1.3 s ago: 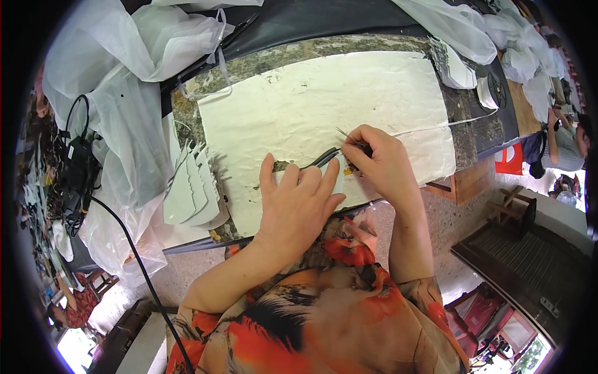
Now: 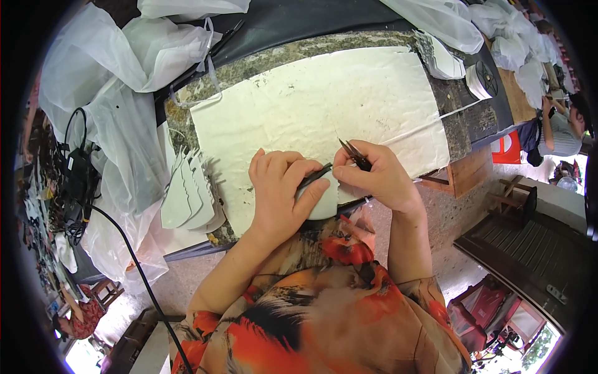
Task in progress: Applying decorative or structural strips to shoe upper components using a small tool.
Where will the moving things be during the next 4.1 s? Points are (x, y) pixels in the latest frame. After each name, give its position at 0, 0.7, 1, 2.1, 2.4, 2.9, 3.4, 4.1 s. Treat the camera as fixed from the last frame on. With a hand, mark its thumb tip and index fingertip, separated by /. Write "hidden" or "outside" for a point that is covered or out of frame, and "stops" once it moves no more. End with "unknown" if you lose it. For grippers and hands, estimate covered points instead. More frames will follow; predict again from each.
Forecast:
small dark thread snips: (356, 156) (371, 158) (358, 151) (316, 170) (317, 167) (342, 181) (336, 164) (344, 194)
white shoe upper piece with black edge: (322, 196) (313, 185) (308, 201) (297, 210) (303, 213) (311, 213) (175, 191) (176, 200)
white shoe upper piece with black edge: hidden (324, 196) (324, 196) (324, 196) (324, 196) (324, 196) (324, 196) (312, 191)
thin white tape strip: (416, 130) (413, 133) (409, 128) (400, 133) (401, 130) (394, 131) (397, 116) (401, 137)
left hand: (325, 188)/(316, 160) (298, 160)/(309, 141) (313, 182)/(313, 180) (295, 183)/(301, 173) (302, 187)/(308, 178) (309, 202)/(300, 170) (164, 199)/(146, 182) (304, 215)/(301, 205)
right hand: (337, 170)/(339, 169) (343, 173)/(346, 169) (338, 168)/(338, 165) (326, 174)/(321, 175) (326, 162)/(320, 178) (313, 191)/(320, 193) (332, 174)/(323, 157) (327, 196)/(328, 189)

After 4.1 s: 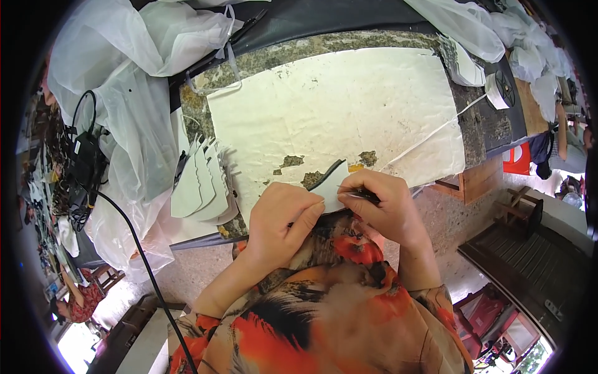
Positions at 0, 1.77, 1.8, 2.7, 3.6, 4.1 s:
small dark thread snips: (363, 194) (351, 167) (351, 167) (369, 152) (373, 181) (384, 174)
white shoe upper piece with black edge: (330, 188) (332, 189) (332, 189) (344, 179) (340, 198) (325, 208)
thin white tape strip: (422, 140) (423, 149) (423, 149) (438, 141) (437, 144) (441, 137)
left hand: (320, 213)/(318, 202) (317, 204)/(322, 179) (317, 204)/(322, 179) (333, 199)/(340, 170) (330, 216)/(329, 180) (335, 198)/(328, 196)
right hand: (344, 195)/(346, 187) (344, 171)/(348, 170) (344, 171)/(348, 170) (361, 153)/(368, 152) (357, 189)/(361, 177) (364, 183)/(358, 173)

